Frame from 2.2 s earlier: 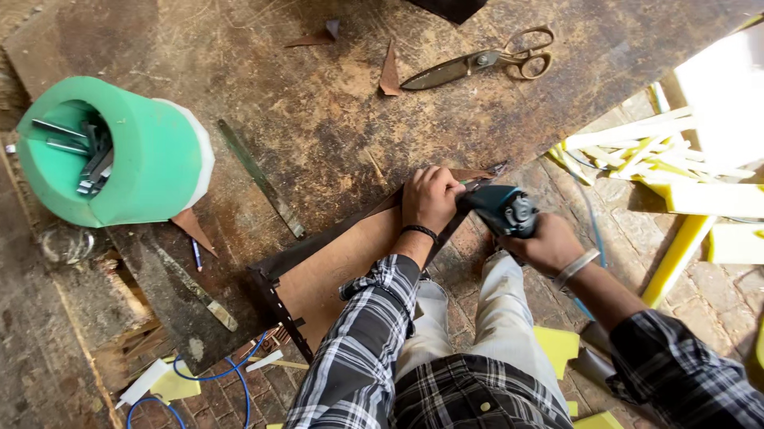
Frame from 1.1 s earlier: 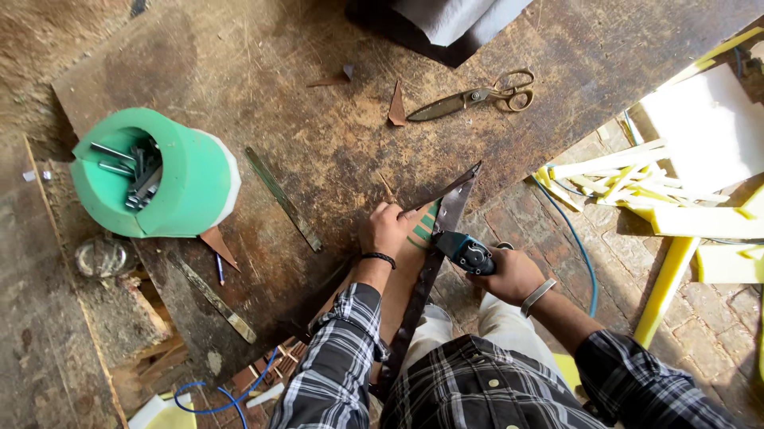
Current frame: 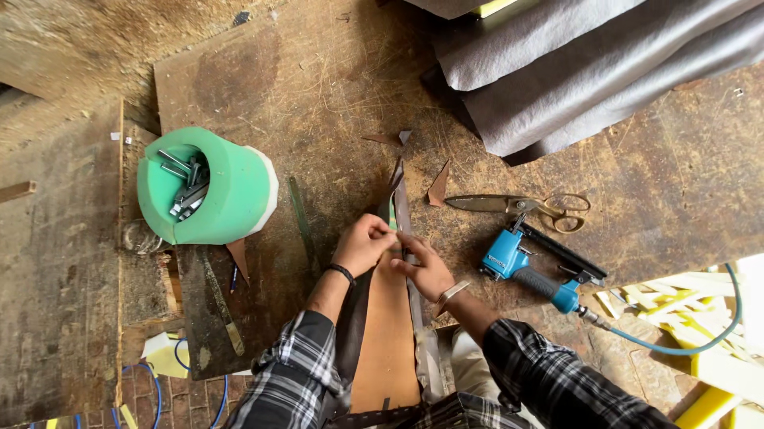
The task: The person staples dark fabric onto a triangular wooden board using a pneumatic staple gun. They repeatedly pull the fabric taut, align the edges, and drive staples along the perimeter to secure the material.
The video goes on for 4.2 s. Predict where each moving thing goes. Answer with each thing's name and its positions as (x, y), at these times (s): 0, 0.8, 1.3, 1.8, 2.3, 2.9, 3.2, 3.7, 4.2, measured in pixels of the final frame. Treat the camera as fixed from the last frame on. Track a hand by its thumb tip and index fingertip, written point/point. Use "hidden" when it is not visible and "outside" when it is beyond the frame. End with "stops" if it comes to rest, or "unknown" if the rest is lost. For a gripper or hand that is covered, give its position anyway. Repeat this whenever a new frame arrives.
triangular board covered in dark fabric: (387, 316) (385, 270) (384, 273) (388, 279) (383, 293) (377, 292) (380, 290) (388, 303) (387, 303)
blue pneumatic staple gun: (531, 268) (531, 268) (531, 268) (531, 268) (516, 249) (437, 179) (438, 197) (473, 231) (440, 202)
left hand: (387, 234)/(382, 230) (389, 204)/(395, 189) (398, 219)/(391, 183) (400, 223)/(389, 187) (401, 221)/(393, 182) (400, 222)/(392, 178) (402, 225)/(393, 179) (405, 234)/(393, 189) (401, 235)/(390, 189)
right hand: (394, 261)/(400, 230) (422, 203)/(415, 209) (443, 216)/(442, 212) (474, 89)/(472, 89) (501, 270)/(515, 231) (433, 188)/(441, 191) (431, 208)/(442, 212) (452, 232)/(453, 230) (430, 207)/(440, 216)

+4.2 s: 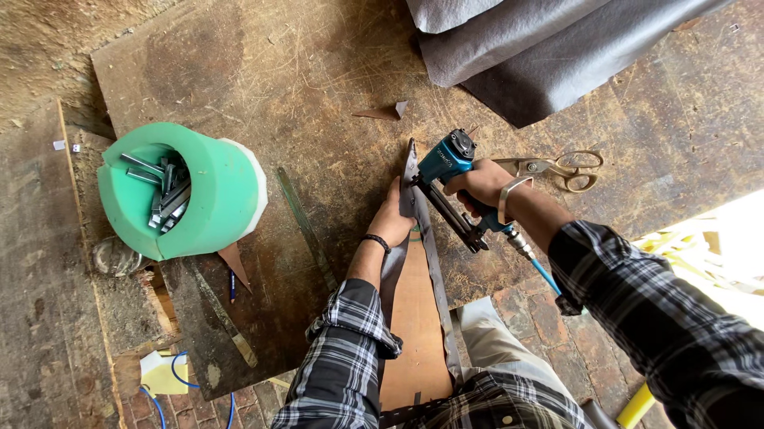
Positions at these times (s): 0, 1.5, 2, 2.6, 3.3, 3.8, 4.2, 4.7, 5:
triangular board covered in dark fabric: (413, 298) (398, 266) (398, 266) (393, 281) (405, 249) (379, 257) (374, 263) (371, 265) (369, 267)
blue pneumatic staple gun: (457, 181) (602, 228) (531, 227) (512, 232) (497, 217) (497, 217) (494, 218) (424, 169) (412, 185)
left hand: (415, 221)/(396, 173) (563, 292)/(552, 250) (472, 236)/(502, 242) (372, 299)/(357, 286) (393, 194)/(386, 177) (390, 207)/(378, 170) (386, 208)/(379, 165) (386, 210)/(377, 168) (387, 219)/(376, 165)
right hand: (449, 190)/(462, 199) (612, 225)/(585, 212) (544, 229)/(508, 224) (487, 248)/(486, 222) (424, 180)/(413, 188) (400, 183)/(397, 197) (495, 230)/(489, 189) (423, 187)/(436, 192) (416, 203)/(431, 202)

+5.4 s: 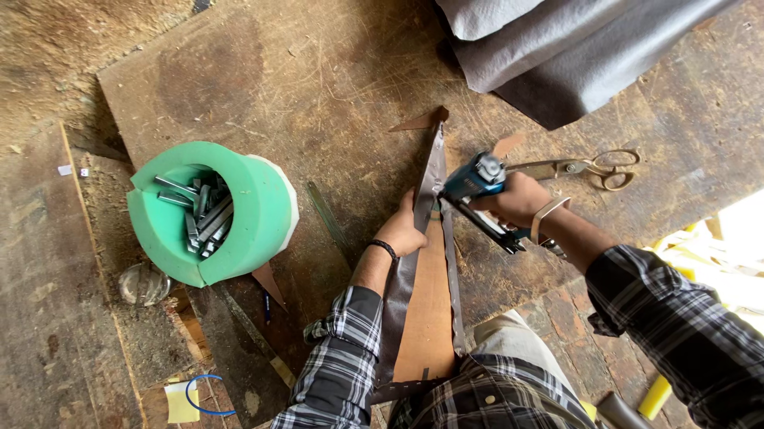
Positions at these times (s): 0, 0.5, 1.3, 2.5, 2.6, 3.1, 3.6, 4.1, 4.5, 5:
triangular board covered in dark fabric: (421, 290) (422, 284) (427, 283) (458, 269) (446, 274) (431, 266) (424, 266) (425, 260) (425, 260) (417, 259)
blue pneumatic staple gun: (483, 193) (477, 196) (510, 243) (510, 243) (510, 243) (529, 247) (517, 241) (514, 251) (510, 308) (490, 332)
left hand: (427, 242)/(411, 184) (426, 241)/(409, 186) (425, 235)/(402, 187) (472, 230)/(442, 197) (457, 238)/(424, 211) (427, 251)/(412, 201) (428, 248)/(415, 194) (423, 251)/(408, 197) (414, 263)/(405, 223) (410, 290)/(397, 234)
right hand: (474, 207)/(482, 205) (482, 220)/(488, 196) (455, 154)/(453, 165) (474, 228)/(460, 236) (466, 225)/(456, 230) (505, 259)/(508, 208) (483, 225)/(496, 233) (481, 231)/(498, 237) (478, 281)/(488, 280) (482, 286)/(493, 284)

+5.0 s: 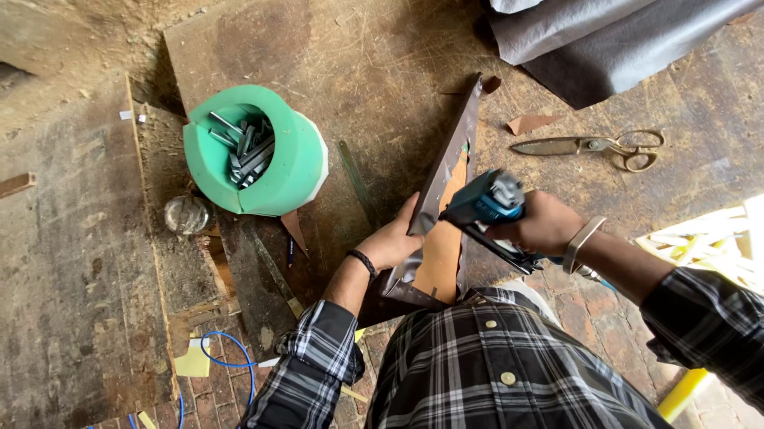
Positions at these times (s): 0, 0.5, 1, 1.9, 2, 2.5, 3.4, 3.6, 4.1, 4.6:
triangular board covered in dark fabric: (436, 226) (437, 216) (440, 204) (433, 215) (430, 204) (450, 203) (450, 203) (450, 203) (461, 194) (489, 193)
blue pneumatic staple gun: (492, 212) (469, 217) (463, 239) (549, 217) (570, 214) (649, 226) (683, 215) (659, 204) (563, 185) (566, 187)
left hand: (427, 239)/(419, 190) (436, 248)/(420, 183) (397, 197)/(416, 195) (394, 250)/(382, 215) (392, 240)/(383, 209) (573, 263)/(562, 228) (699, 217)/(683, 204) (654, 198)/(667, 223) (456, 237)/(418, 235) (439, 239)/(446, 232)
right hand: (494, 238)/(505, 238) (469, 242)/(481, 241) (466, 267)/(488, 264) (532, 226)/(540, 228) (558, 221)/(549, 212) (661, 223)/(629, 218) (729, 212)/(700, 203) (715, 200)/(679, 194) (581, 207)/(580, 168) (585, 216)/(573, 186)

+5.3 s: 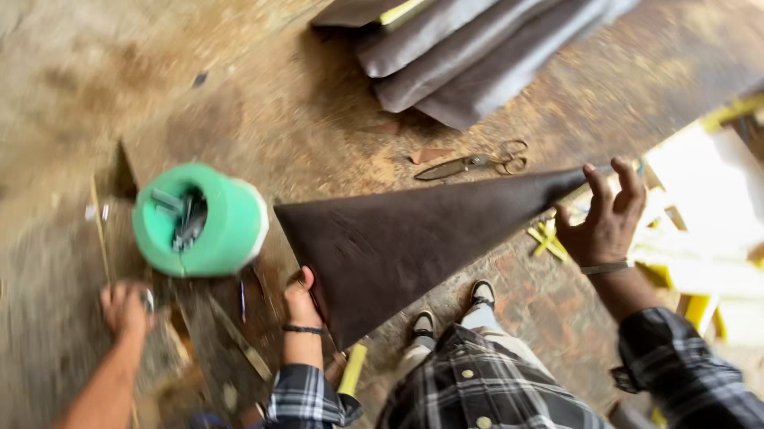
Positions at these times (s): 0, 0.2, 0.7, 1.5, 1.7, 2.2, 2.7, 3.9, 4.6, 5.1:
triangular board covered in dark fabric: (394, 244) (450, 258) outside outside outside outside hidden hidden hidden hidden
blue pneumatic staple gun: (527, 147) (541, 129) (541, 129) (541, 129) (541, 129) (541, 129) (541, 129) (696, 134) outside (763, 7)
brass-handled scissors: (475, 162) (475, 162) (475, 162) (475, 162) (475, 162) (475, 162) (475, 162) (513, 168) (429, 200) hidden
long plywood panel with dark fabric: (352, 12) (352, 12) (352, 12) (352, 12) (352, 12) (352, 12) (352, 12) (352, 12) (352, 12) outside
left hand: (303, 269)/(319, 262) (357, 236)/(373, 236) (695, 295)/(698, 269) outside/(761, 343) (759, 363)/(746, 343) (759, 353)/(746, 333) (583, 307)/(574, 293) (568, 162)/(544, 142) (449, 198)/(435, 181) outside
right hand: (558, 203)/(581, 166) (614, 312)/(619, 277) outside outside outside outside (621, 341)/(619, 322) (717, 147)/(707, 129) (727, 17)/(726, 5) (569, 5)/outside

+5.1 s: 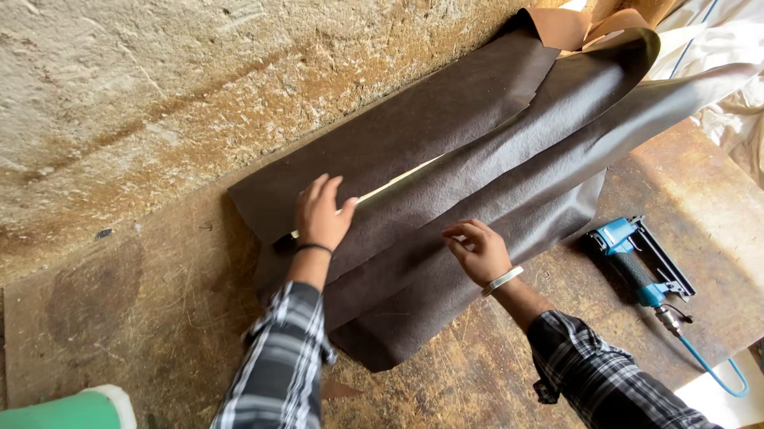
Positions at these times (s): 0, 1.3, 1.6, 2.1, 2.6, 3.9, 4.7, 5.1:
brass-handled scissors: hidden hidden hidden (271, 352) (271, 352) (271, 352) (301, 348) (294, 326)
long plywood panel with dark fabric: (400, 131) (419, 234) (441, 280) (470, 427) outside (441, 388) (436, 402) (451, 412)
left hand: (353, 201)/(337, 179) (435, 349)/(427, 310) (443, 424)/(443, 381) outside outside outside (298, 400)/(269, 383) (256, 340)/(262, 339)
right hand: (448, 240)/(445, 232) (526, 232)/(506, 229) (557, 314)/(530, 301) outside outside outside outside outside

